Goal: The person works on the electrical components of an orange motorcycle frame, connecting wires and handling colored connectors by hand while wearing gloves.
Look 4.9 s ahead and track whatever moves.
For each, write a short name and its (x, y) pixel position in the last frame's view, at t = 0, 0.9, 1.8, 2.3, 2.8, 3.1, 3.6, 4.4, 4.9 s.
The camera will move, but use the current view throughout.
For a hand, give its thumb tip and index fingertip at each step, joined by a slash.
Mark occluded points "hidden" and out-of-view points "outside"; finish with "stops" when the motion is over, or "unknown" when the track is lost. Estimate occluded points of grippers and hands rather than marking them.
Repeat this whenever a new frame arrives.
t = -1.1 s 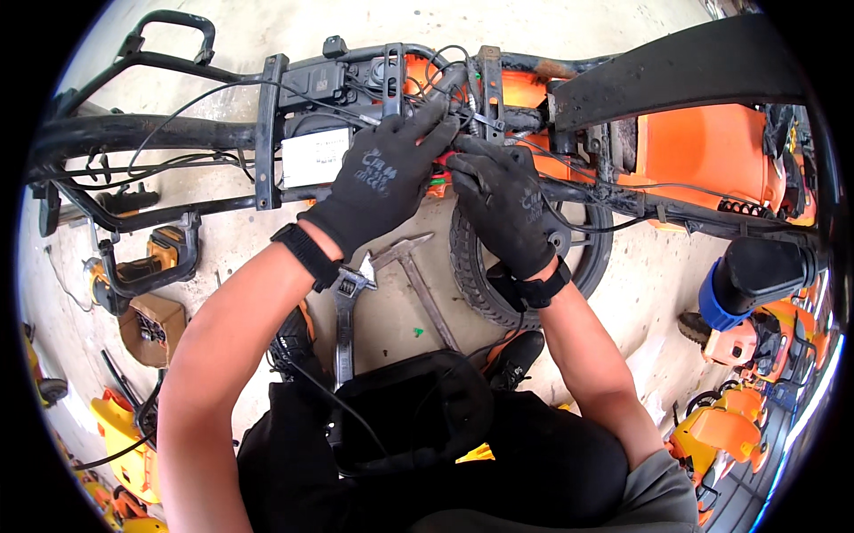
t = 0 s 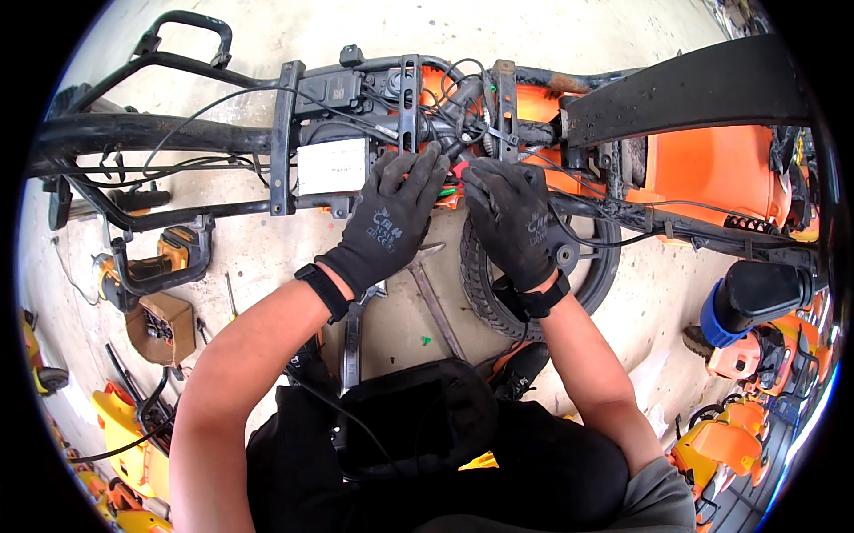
thin black cable: (240, 92) (240, 92) (225, 97) (219, 106) (203, 156) (225, 259) (238, 274) hidden hidden
red wire connector: (460, 169) (463, 168) (468, 165) (478, 165) (478, 164) (477, 164) (481, 164) (473, 167) (475, 167)
left hand: (421, 213)/(442, 159) (420, 213)/(441, 167) (357, 121)/(375, 101) (329, 111)/(330, 97) (298, 135)/(293, 132) (388, 296)/(394, 276) (409, 357)/(408, 342) unknown
right hand: (469, 194)/(471, 170) (470, 193)/(472, 171) (472, 190)/(471, 172) (481, 190)/(477, 171) (479, 188)/(477, 170) (481, 188)/(480, 171) (482, 189)/(479, 169) (485, 198)/(474, 162) (274, 182)/(274, 157)

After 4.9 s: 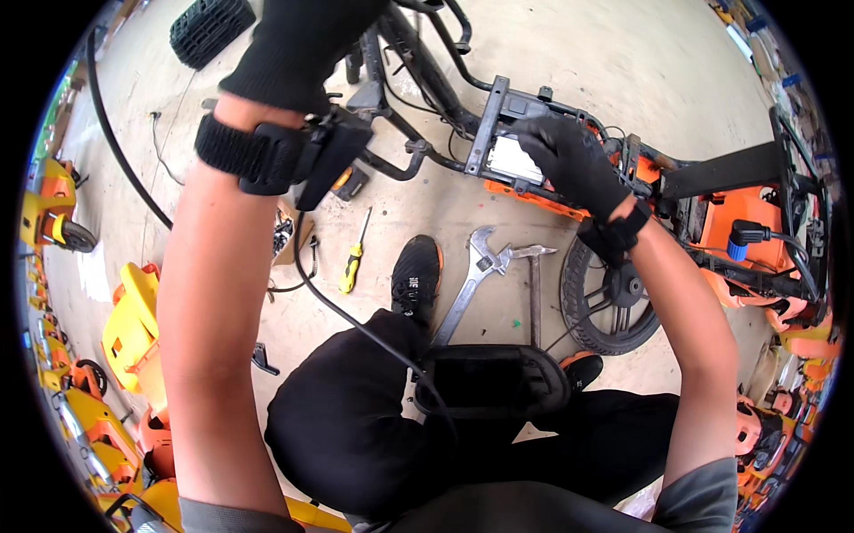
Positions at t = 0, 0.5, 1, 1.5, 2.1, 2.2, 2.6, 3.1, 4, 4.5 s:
thin black cable: hidden (432, 61) (437, 105) (397, 102) (409, 128) (399, 130) (425, 126) (415, 123) (411, 136) (408, 146)
left hand: outside (341, 54)/(346, 47) (357, 113)/(359, 94) (377, 147)/(371, 148) (377, 185)/(380, 172) (365, 159)/(370, 140) (404, 120)/(410, 119) (409, 120)/(423, 122) (393, 137)/(398, 137) (374, 140)/(384, 144)
right hand: (517, 143)/(514, 129) (461, 47)/(445, 46) (417, 98)/(413, 91) (424, 108)/(417, 94) (499, 215)/(495, 206) (499, 213)/(497, 205) (499, 207)/(494, 201) stops

